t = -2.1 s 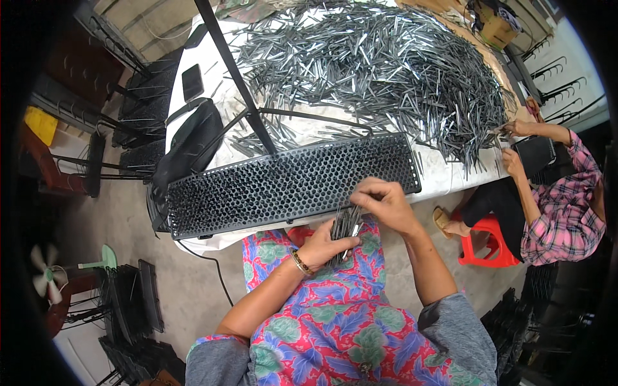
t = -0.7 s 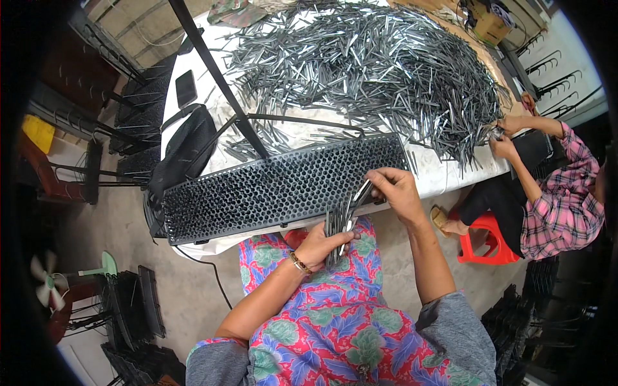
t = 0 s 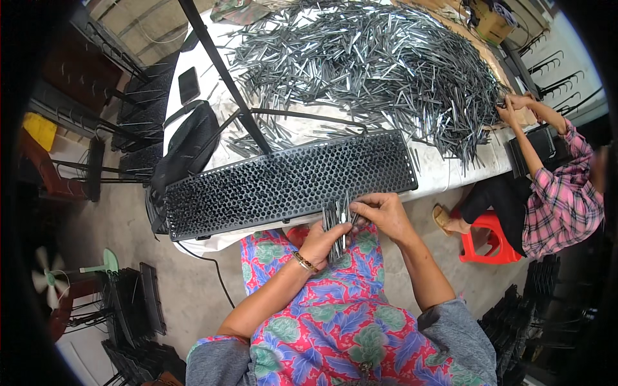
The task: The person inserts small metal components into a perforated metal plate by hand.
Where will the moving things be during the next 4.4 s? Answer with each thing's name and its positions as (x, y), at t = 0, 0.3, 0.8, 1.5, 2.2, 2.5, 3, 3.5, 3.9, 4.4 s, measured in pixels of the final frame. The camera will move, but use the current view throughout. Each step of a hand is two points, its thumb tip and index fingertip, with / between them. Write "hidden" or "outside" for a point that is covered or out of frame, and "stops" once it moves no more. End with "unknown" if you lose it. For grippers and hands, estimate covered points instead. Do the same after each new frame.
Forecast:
right hand: (354, 205)/(352, 204) (379, 171)/(376, 167) (376, 161)/(377, 154) (372, 167)/(372, 159) (369, 176)/(373, 165) (355, 199)/(354, 193) (372, 164)/(373, 159) (360, 175)/(360, 168) (363, 175)/(363, 168) (364, 185)/(363, 184)

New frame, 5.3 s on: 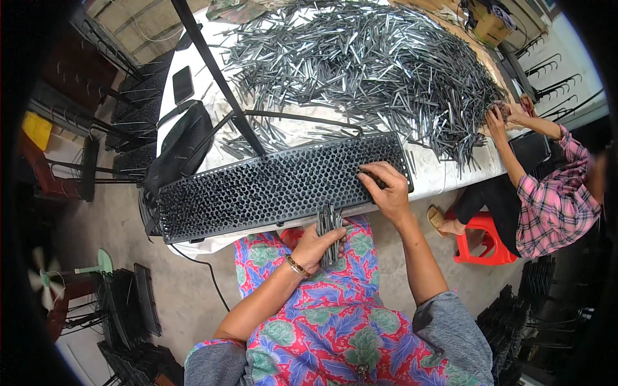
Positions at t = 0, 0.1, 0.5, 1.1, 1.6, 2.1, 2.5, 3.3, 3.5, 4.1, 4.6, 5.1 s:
bundle of thin metal strips: (329, 232) (329, 232) (326, 234) (309, 241) (300, 245) (296, 245) (291, 243) (293, 243) (293, 243) stops
left hand: (343, 230)/(346, 224) (344, 231)/(345, 225) (339, 233)/(342, 226) (327, 240)/(329, 235) (314, 245)/(318, 237) (309, 246)/(313, 238) (303, 242)/(307, 234) (306, 243)/(310, 236) (308, 243)/(312, 236) stops
right hand: (364, 176)/(365, 168) (364, 177)/(365, 168) (366, 176)/(366, 168) (322, 217)/(319, 218) (303, 193)/(302, 188) (287, 201)/(287, 190) (291, 204)/(290, 193) (304, 188)/(302, 183) (301, 191)/(299, 187) (308, 188)/(307, 183) (312, 188)/(312, 183) (312, 189)/(311, 183)

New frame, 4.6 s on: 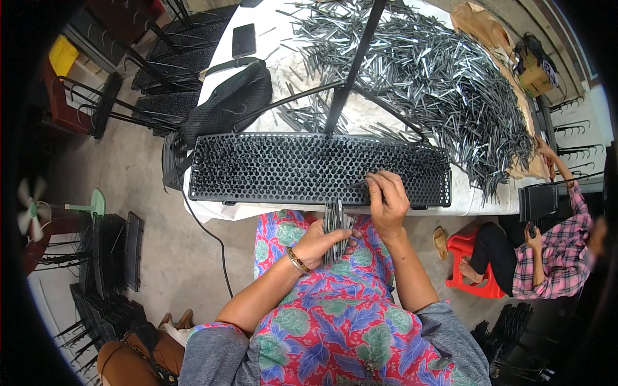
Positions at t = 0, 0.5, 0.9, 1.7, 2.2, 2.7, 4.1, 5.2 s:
right hand: (372, 179)/(374, 174) (373, 179)/(375, 174) (354, 187)/(355, 180) (366, 192)/(371, 188) (365, 185)/(368, 184) (363, 188)/(364, 183) (382, 181)/(380, 179) (361, 184)/(364, 173)

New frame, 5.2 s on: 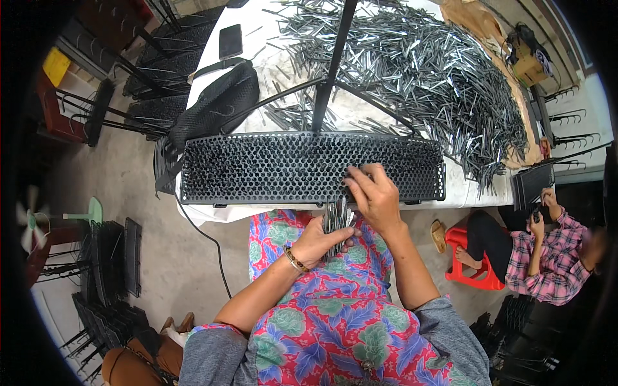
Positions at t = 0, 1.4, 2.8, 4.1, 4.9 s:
bundle of thin metal strips: (336, 227) (338, 226) (340, 228) (345, 229) (354, 234)
left hand: (352, 230)/(355, 222) (354, 227)/(357, 221) (357, 229)/(361, 219) (361, 231)/(363, 221) (368, 248)/(373, 237)
right hand: (351, 181)/(354, 170) (363, 191)/(367, 181) (366, 204)/(362, 203) (377, 184)/(377, 172) (366, 210)/(363, 211)

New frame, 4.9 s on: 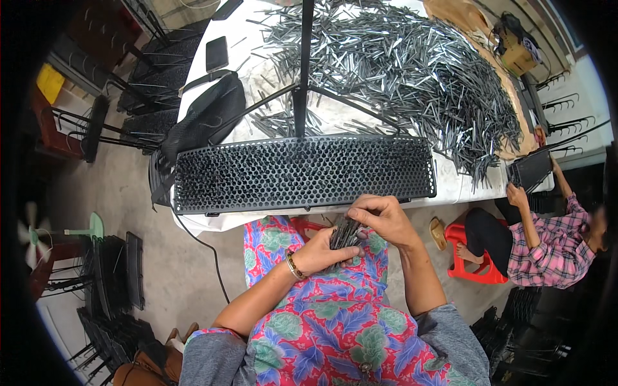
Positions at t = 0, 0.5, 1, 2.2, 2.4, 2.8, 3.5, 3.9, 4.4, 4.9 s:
left hand: (359, 249)/(364, 238) (354, 243)/(358, 229) (354, 242)/(359, 229) (350, 224)/(355, 217) (341, 218)/(353, 216) (339, 221)/(351, 218) (353, 230)/(355, 232) (352, 222)/(356, 223) stops
right hand: (354, 211)/(351, 212) (369, 174)/(370, 169) (351, 204)/(350, 198) (378, 187)/(378, 190) (371, 197)/(373, 197) (364, 218)/(366, 222) (358, 218)/(356, 217) (376, 170)/(376, 165) (366, 176)/(369, 168) (358, 200)/(358, 194)

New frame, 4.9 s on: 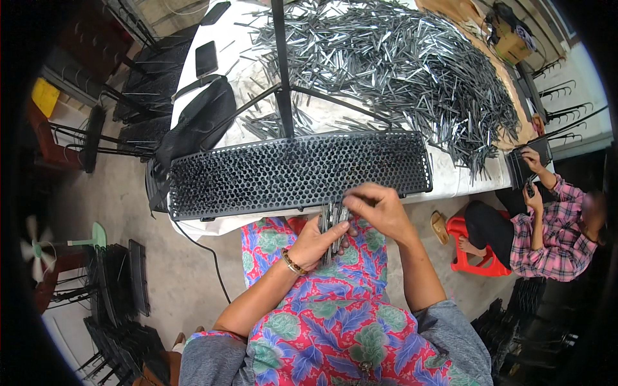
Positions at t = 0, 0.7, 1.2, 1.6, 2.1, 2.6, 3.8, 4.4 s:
right hand: (351, 198)/(351, 192) (384, 162)/(382, 160) (381, 166)/(378, 161) (382, 169)/(379, 163) (379, 171)/(375, 165) (372, 175)/(371, 166) (379, 174)/(374, 160) (372, 181)/(365, 171)

